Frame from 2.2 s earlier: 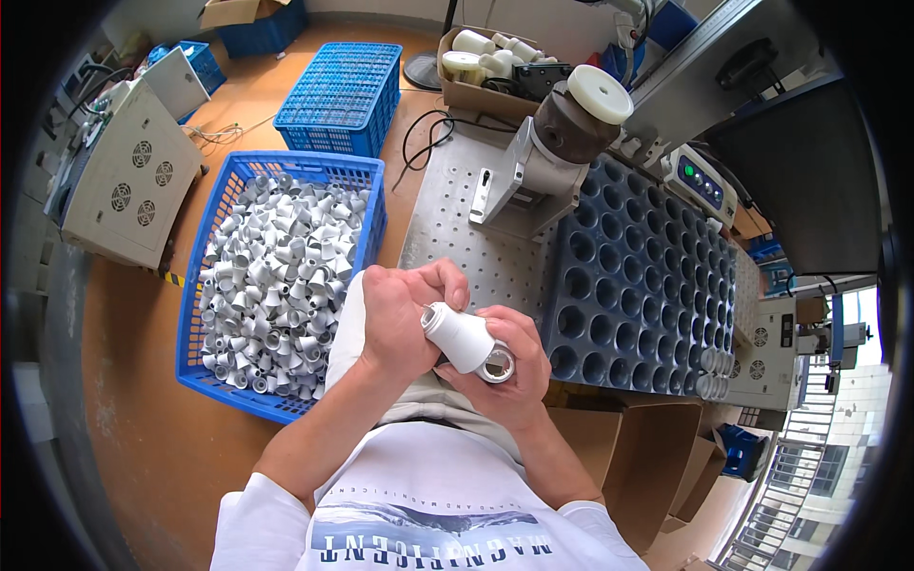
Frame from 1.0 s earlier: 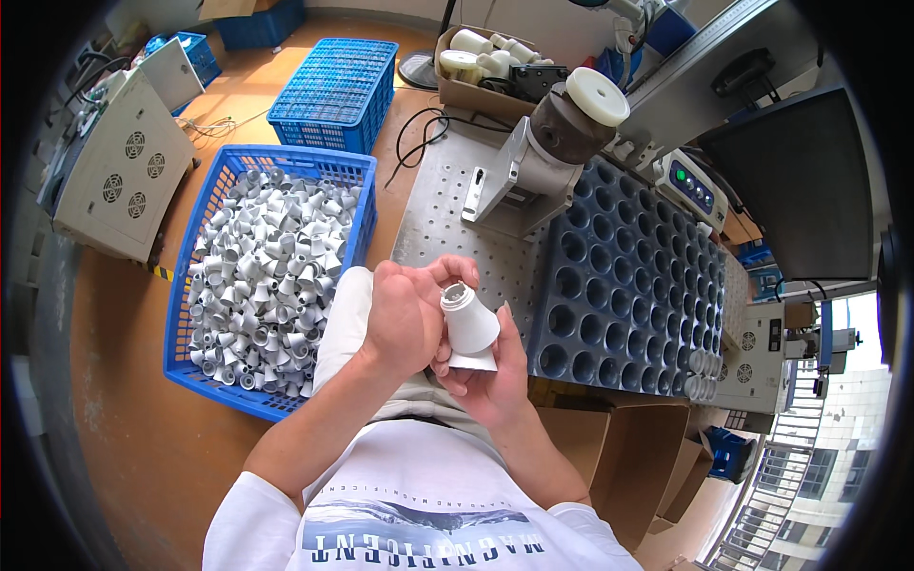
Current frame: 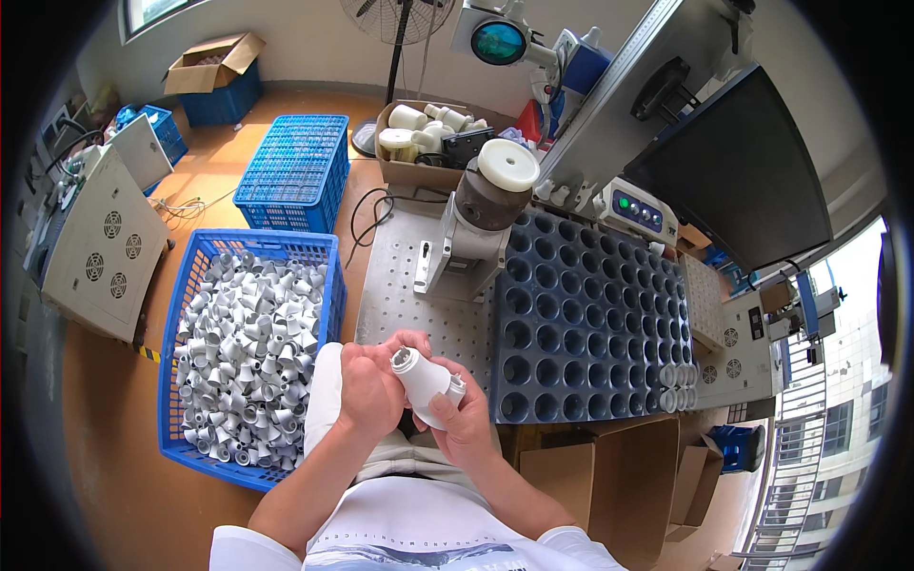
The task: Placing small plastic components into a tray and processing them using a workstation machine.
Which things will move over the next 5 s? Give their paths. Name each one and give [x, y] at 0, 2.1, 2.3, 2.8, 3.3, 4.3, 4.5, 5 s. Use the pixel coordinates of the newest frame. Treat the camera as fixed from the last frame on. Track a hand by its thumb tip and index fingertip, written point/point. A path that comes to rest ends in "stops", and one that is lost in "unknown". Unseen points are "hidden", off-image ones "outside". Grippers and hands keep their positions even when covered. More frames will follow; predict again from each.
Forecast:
white plastic cone: [423, 381] [515, 146] stops
white plastic cone: [451, 390] [417, 361] [580, 251] outside outside stops
left hand: [376, 348]/[416, 354] [381, 342]/[406, 343] [362, 359]/[371, 344] [386, 393]/[390, 370] [391, 403]/[392, 373] [364, 384]/[372, 363] [364, 379]/[370, 360] [357, 383]/[373, 362]
right hand: [438, 399]/[428, 364] [407, 393]/[411, 316] [559, 279]/[565, 225] outside outside [706, 347]/[712, 339] [673, 391]/[687, 370] [664, 381]/[671, 358]

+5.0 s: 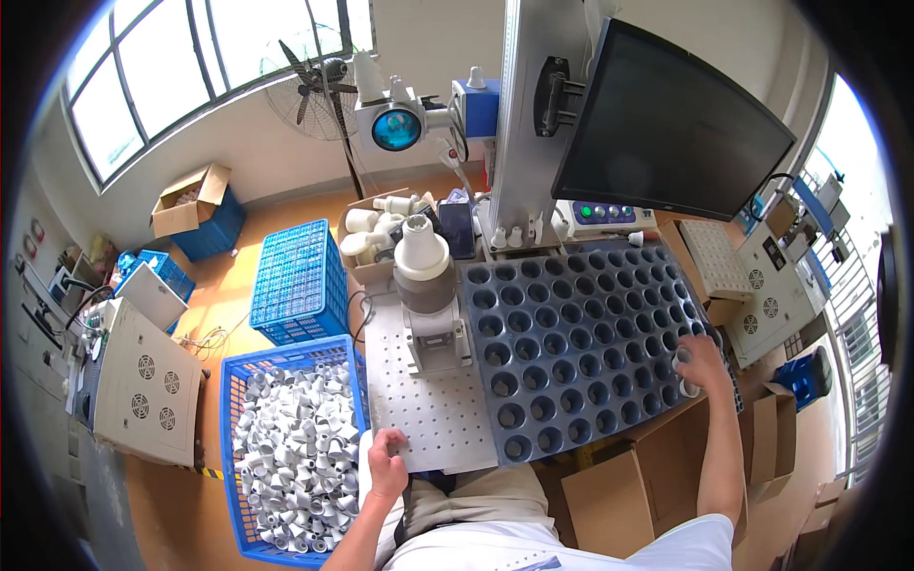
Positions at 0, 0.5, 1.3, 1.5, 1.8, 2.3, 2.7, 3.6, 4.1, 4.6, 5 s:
white plastic cone: [418, 241] [418, 241] [331, 437] [350, 449] [355, 457] [348, 471] hidden hidden hidden hidden hidden
white plastic cone: [684, 354] [592, 287] [421, 240] [421, 240] [421, 240] [421, 240] [421, 240] [421, 240] [421, 240] [421, 240] [407, 241]
white plastic cone: hidden hidden hidden hidden hidden hidden hidden [691, 326] [548, 296] [549, 297] [453, 231]
left hand: [389, 460]/[398, 440] [382, 229]/[403, 223] [287, 411]/[324, 431] [304, 422]/[340, 436] [312, 433]/[344, 436] [293, 452]/[333, 459] [255, 481]/[257, 483] [348, 452]/[356, 433] [419, 449]/[428, 439] [396, 421]/[409, 404] [385, 218]/[403, 217]
right hand: [682, 369]/[683, 343] [592, 300]/[608, 282] [408, 382]/[414, 349] [366, 477]/[362, 429] [369, 482]/[360, 435] [371, 490]/[361, 445] [504, 440]/[506, 416] [694, 337]/[698, 317] [546, 298]/[565, 297] [547, 296]/[566, 305] [452, 232]/[481, 241]

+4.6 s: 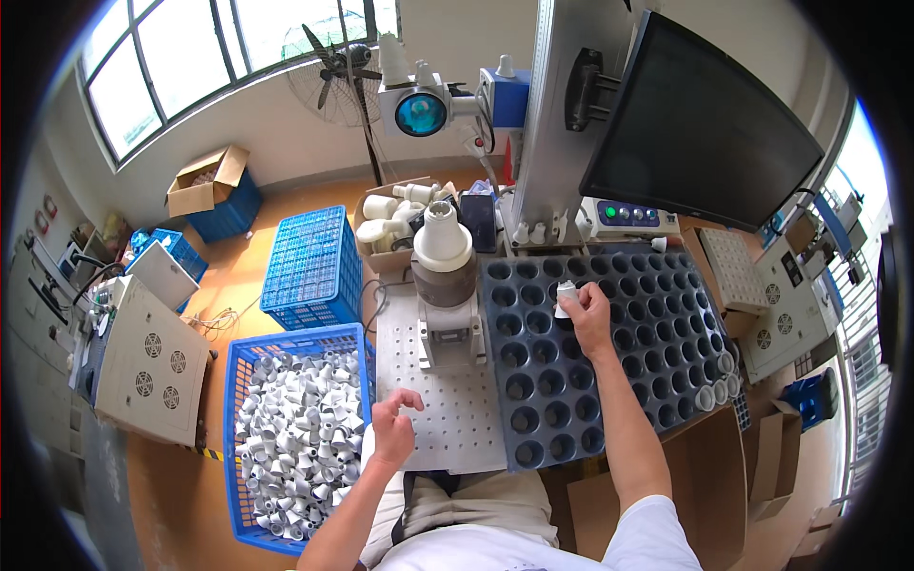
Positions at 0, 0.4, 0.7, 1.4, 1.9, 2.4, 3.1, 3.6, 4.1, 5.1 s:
white plastic cone: [441, 228] [423, 232] [284, 361] hidden hidden hidden hidden hidden hidden hidden
white plastic cone: [567, 300] [473, 224] [456, 231] [441, 231] [441, 231] [441, 231] [441, 231] [441, 231] [441, 231] hidden
white plastic cone: hidden hidden hidden hidden [642, 308] [531, 288] [531, 289] [530, 291] [528, 291] [449, 231]
left hand: [400, 419]/[415, 403] [400, 206]/[420, 206] [271, 357]/[286, 359] [303, 445]/[309, 437] [410, 440]/[420, 428] [410, 440]/[420, 430] [409, 443]/[420, 432] [408, 443]/[419, 432] [400, 430]/[411, 421] [261, 440]/[268, 441]
right hand: [564, 298]/[583, 308] [472, 226]/[502, 237] [447, 244]/[480, 252] [707, 358]/[711, 337] [648, 320]/[660, 307] [526, 296]/[547, 298] [525, 295]/[547, 298] [525, 296]/[547, 299] [524, 295]/[546, 299] [452, 252]/[478, 259]

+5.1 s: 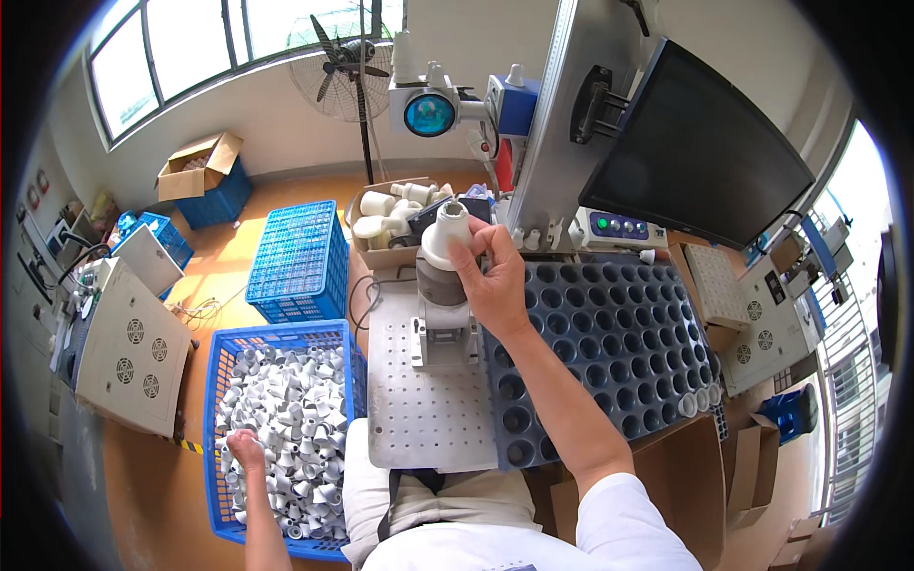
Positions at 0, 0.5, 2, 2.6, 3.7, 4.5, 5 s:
white plastic cone: hidden hidden [547, 287] [546, 286] [549, 255] [415, 223] [415, 223]
left hand: [244, 436]/[251, 436] [280, 422]/[286, 419] [412, 430]/[421, 422] [410, 432]/[420, 422] [402, 223]/[422, 218] [251, 427]/[256, 423] [383, 423]/[395, 409]
right hand: [453, 249]/[477, 257] [695, 364]/[716, 356] [542, 291]/[559, 295] [543, 290]/[561, 296] [550, 252]/[563, 267] [519, 301]/[532, 297] [690, 383]/[706, 384]

